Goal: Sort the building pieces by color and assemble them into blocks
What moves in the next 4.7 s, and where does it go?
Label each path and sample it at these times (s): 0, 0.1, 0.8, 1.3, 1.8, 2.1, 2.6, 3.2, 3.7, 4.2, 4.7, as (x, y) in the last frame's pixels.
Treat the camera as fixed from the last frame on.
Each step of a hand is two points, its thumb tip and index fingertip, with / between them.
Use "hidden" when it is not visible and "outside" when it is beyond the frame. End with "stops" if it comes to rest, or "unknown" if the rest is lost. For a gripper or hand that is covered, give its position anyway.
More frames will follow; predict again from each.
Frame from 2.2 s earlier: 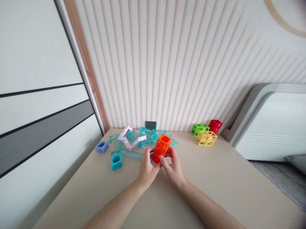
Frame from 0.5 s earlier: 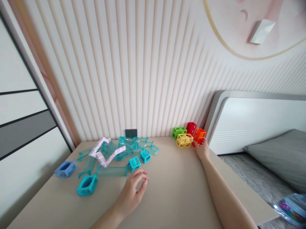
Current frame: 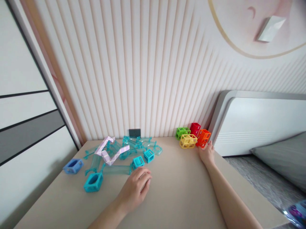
teal cube block: (138, 163) (138, 163) (139, 162) (137, 162) (137, 164) (137, 172) (137, 174) (129, 172) (125, 174) stops
teal cube block: (149, 156) (149, 156) (147, 155) (148, 155) (153, 153) (156, 152) (145, 163) (138, 162) (135, 163) stops
left hand: (147, 180)/(153, 180) (145, 176)/(151, 176) (137, 167)/(138, 154) (137, 167)/(136, 157) (132, 168)/(138, 156) (131, 169)/(138, 160) (134, 169)/(139, 161) (131, 165)/(130, 159) (129, 166)/(129, 164) (130, 165)/(131, 166) (131, 165)/(132, 164)

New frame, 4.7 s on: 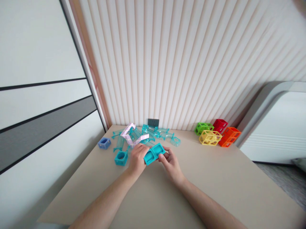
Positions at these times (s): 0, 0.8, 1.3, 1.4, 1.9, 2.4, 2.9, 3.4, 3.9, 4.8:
teal cube block: (150, 157) (150, 158) (150, 158) (150, 158) (151, 158) (152, 157) (161, 151) (159, 152) (158, 153) (154, 157)
teal cube block: (158, 151) (159, 151) (158, 150) (158, 149) (159, 149) (160, 149) (168, 144) (166, 145) (165, 145) (159, 147)
teal cube block: (121, 158) (121, 158) (121, 158) (121, 158) (121, 158) (121, 158) (121, 158) (125, 156) (127, 160) (135, 153)
left hand: (152, 151)/(154, 150) (153, 151)/(153, 151) (152, 150)/(152, 150) (151, 150)/(152, 151) (152, 150)/(152, 152) (153, 150)/(155, 148) (129, 155)/(129, 151) (126, 160)/(132, 155) (126, 160)/(128, 151) (136, 151)/(137, 145)
right hand: (160, 154)/(160, 149) (158, 158)/(160, 147) (157, 155)/(156, 149) (157, 155)/(152, 154) (157, 156)/(152, 162) (159, 155)/(154, 161) (168, 149)/(163, 154) (166, 150)/(161, 156) (165, 150)/(161, 157) (160, 151)/(156, 157)

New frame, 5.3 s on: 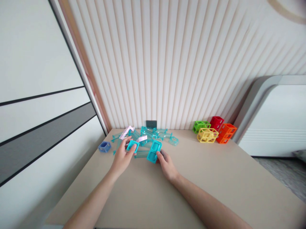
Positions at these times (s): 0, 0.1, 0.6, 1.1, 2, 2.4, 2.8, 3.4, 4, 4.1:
teal cube block: (153, 156) (154, 156) (156, 162) (154, 162) (159, 167) (157, 163) (153, 157) (155, 167) stops
teal cube block: (157, 146) (158, 146) (154, 151) (154, 151) (160, 156) (158, 156) (157, 152) (156, 156) stops
teal cube block: (133, 147) (137, 141) (148, 139) (151, 139) (159, 144) (157, 145) (160, 147) (155, 143) stops
left hand: (135, 144)/(132, 137) (139, 140)/(136, 135) (148, 135)/(149, 133) (152, 146)/(151, 138) (157, 153)/(155, 141) (158, 153)/(155, 144) (159, 155)/(154, 143) (154, 147)/(154, 142) (157, 148)/(155, 142) (156, 148)/(155, 142)
right hand: (157, 151)/(153, 156) (159, 151)/(154, 154) (157, 153)/(152, 152) (156, 154)/(152, 151) (164, 149)/(158, 147) (164, 153)/(157, 149) (163, 155)/(157, 152) (161, 151)/(156, 147) stops

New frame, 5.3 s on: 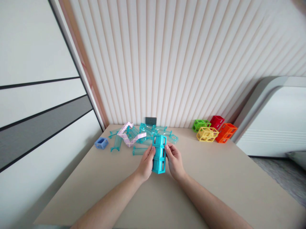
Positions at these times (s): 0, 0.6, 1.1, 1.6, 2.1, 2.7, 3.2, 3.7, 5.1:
teal cube block: (159, 167) (157, 166) (158, 168) (157, 167) (158, 165) hidden hidden hidden (158, 156)
teal cube block: (160, 155) (158, 155) (159, 156) (158, 156) (159, 157) hidden hidden hidden (155, 145)
teal cube block: (160, 141) (159, 141) (161, 143) (159, 142) (161, 144) (166, 154) (166, 159) (167, 163) (152, 133)
left hand: (154, 146)/(160, 144) (155, 146)/(157, 141) (156, 147)/(159, 142) (154, 147)/(157, 141) (154, 150)/(152, 137) (159, 162)/(159, 145) (160, 169)/(157, 146) (161, 163)/(159, 149) (156, 147)/(152, 140)
right hand: (165, 146)/(163, 149) (162, 148)/(157, 147) (162, 149)/(157, 147) (161, 149)/(156, 147) (163, 153)/(158, 148) (168, 164)/(168, 146) (168, 165)/(170, 148) (168, 167)/(171, 150) (163, 153)/(163, 142)

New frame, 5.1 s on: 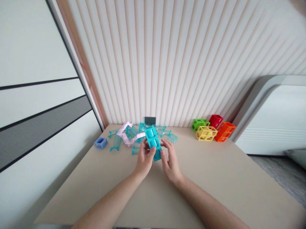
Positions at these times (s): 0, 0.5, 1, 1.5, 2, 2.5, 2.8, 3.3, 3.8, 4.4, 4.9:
teal cube block: (157, 155) (160, 146) (163, 145) (226, 146) (233, 150) stops
teal cube block: (154, 144) (161, 140) (167, 138) (232, 142) (239, 146) stops
teal cube block: (151, 132) (163, 132) (172, 130) (239, 137) (245, 141) (248, 141) stops
left hand: (155, 147)/(151, 139) (155, 149)/(156, 139) (151, 151)/(157, 147) (161, 160)/(166, 159) (163, 162)/(167, 163) (164, 162)/(167, 164) (161, 157)/(163, 160) (153, 150)/(156, 147) (156, 154)/(160, 154) (142, 142)/(145, 139) (153, 151)/(156, 149)
right hand: (162, 152)/(162, 141) (158, 148)/(159, 140) (166, 142)/(168, 137) (223, 143)/(237, 144) (229, 147)/(244, 148) (211, 150)/(224, 141) (158, 151)/(153, 143) (169, 145)/(165, 140) (172, 144)/(171, 140) stops

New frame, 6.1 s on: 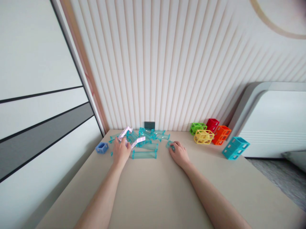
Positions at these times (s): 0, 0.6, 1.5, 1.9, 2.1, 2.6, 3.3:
periwinkle blue cube block: (102, 148) (116, 145) (140, 140) (152, 151) (153, 153) (152, 158) (237, 163)
left hand: (128, 142)/(126, 138) (111, 140)/(110, 136) (137, 143)/(135, 136) (149, 155)/(151, 148) (151, 157)/(154, 150) (147, 159)/(151, 152) (153, 163)/(157, 164)
right hand: (171, 148)/(170, 146) (171, 148)/(170, 146) (170, 148)/(170, 143) (163, 152)/(159, 145) (157, 162)/(156, 148) (150, 167)/(151, 151) (233, 165)/(238, 157)

